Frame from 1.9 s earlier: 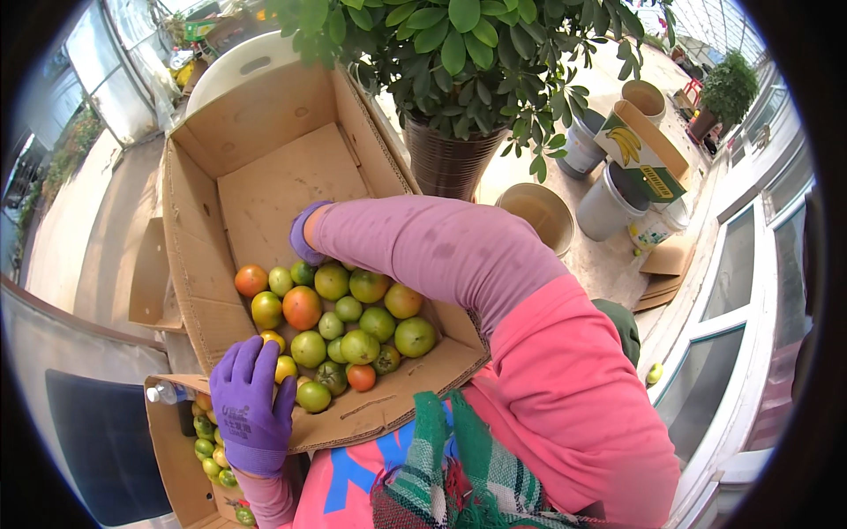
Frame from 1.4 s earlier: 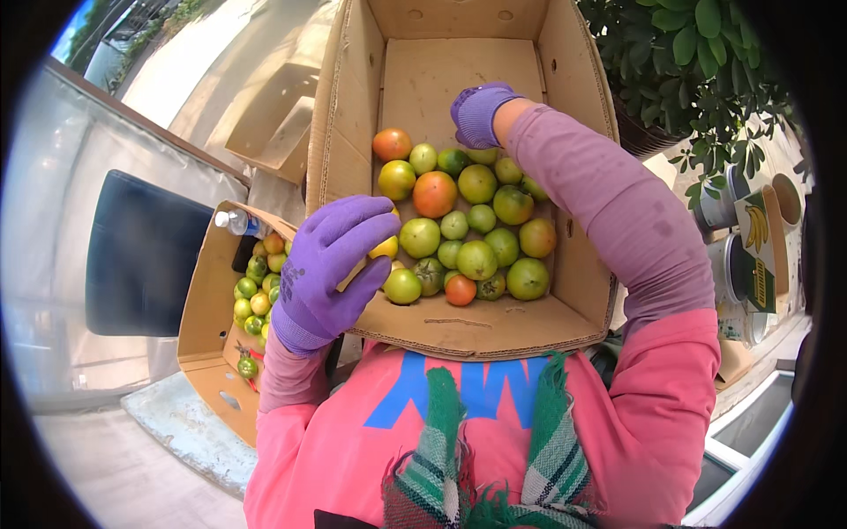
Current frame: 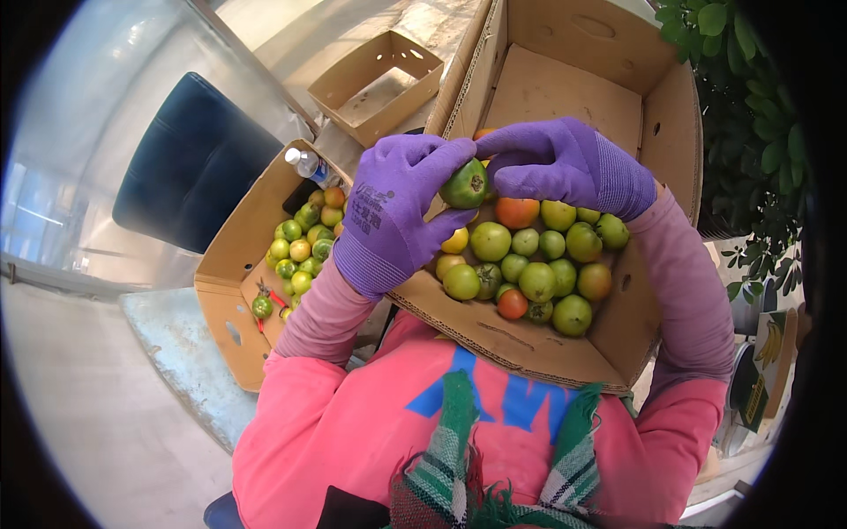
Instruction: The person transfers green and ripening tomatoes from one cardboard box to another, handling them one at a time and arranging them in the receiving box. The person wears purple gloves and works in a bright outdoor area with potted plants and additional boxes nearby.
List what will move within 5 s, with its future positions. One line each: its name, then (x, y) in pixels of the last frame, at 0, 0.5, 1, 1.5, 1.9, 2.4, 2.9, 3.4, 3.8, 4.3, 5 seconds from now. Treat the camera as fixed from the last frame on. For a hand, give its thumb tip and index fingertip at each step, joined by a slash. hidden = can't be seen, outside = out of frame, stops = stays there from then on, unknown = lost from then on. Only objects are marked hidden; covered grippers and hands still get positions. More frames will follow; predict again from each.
green tomato with dark shoulders: (464, 185) (521, 121) (555, 150) (546, 157) stops
pale green tomato: hidden hidden hidden hidden hidden hidden hidden (339, 238) (447, 196) (587, 121) hidden
left hand: (460, 210)/(473, 148) (487, 208)/(494, 153) (485, 218)/(494, 170) (485, 215)/(493, 170) (409, 182)/(410, 144) (347, 276)/(346, 253) (358, 276)/(354, 258) (344, 247)/(334, 227) (440, 228)/(429, 161) (487, 233)/(508, 182) unknown
right hand: (498, 179)/(481, 151) (519, 132)/(522, 119) (571, 156)/(561, 138) (549, 153)/(531, 141) (543, 124)/(529, 108) (549, 116)/(541, 95) (549, 117)/(543, 100) (545, 117)/(541, 101) (505, 200)/(480, 161) (581, 128)/(582, 108) (620, 160)/(620, 152)

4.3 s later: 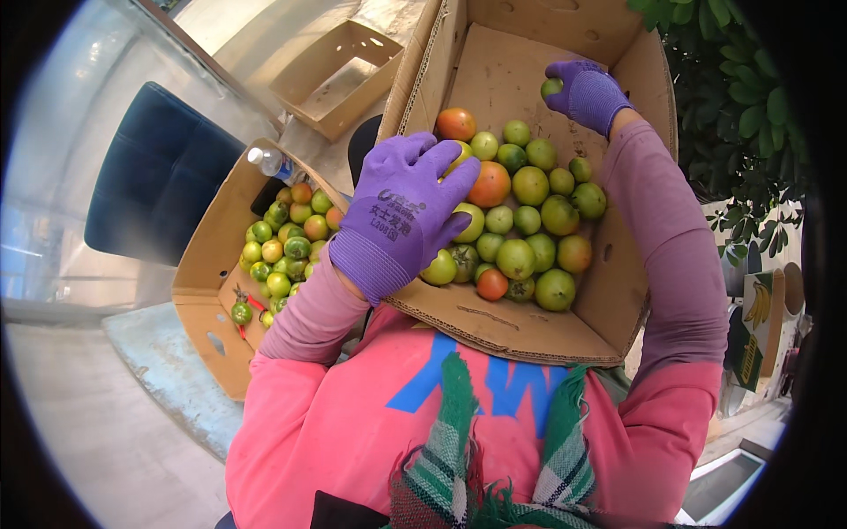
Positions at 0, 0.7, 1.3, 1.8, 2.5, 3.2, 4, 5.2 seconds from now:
pale green tomato: (553, 90) hidden hidden (594, 162) stops
light green tomato: hidden hidden hidden hidden hidden (470, 187) (551, 117) hidden
right hand: (547, 100)/(547, 80) (590, 130)/(589, 121) (588, 152)/(585, 137) (556, 115)/(567, 109) (528, 124)/(538, 108) (467, 176)/(447, 156) (557, 123)/(557, 110) (499, 144)/(507, 114)

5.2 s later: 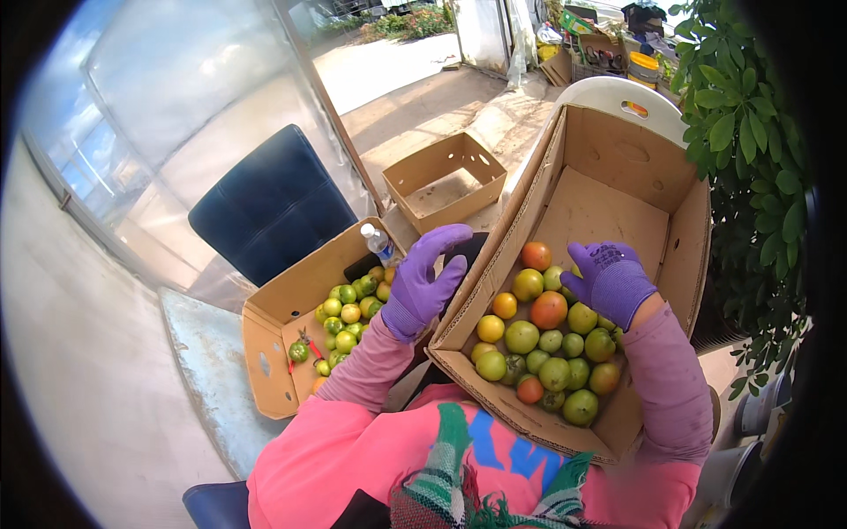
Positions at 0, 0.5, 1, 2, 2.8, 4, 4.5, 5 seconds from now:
yellow-orange tomato: hidden hidden hidden hidden (592, 179) (495, 260) (555, 246) (548, 249)
large cardboard box of tomatoes: (582, 271) (582, 271) (582, 271) (582, 271) (579, 272) (570, 269) stops
left hand: (465, 267)/(466, 237) (409, 337)/(404, 325) (418, 345)/(417, 336) (520, 317)/(553, 274) (475, 296)/(481, 238) (464, 301)/(460, 246) stops
right hand: (566, 278)/(578, 254) (569, 286)/(584, 277) (571, 292)/(582, 278) (527, 306)/(522, 284) (597, 179)/(595, 174) (492, 265)/(502, 257) (551, 262)/(559, 236) (558, 261)/(543, 237)

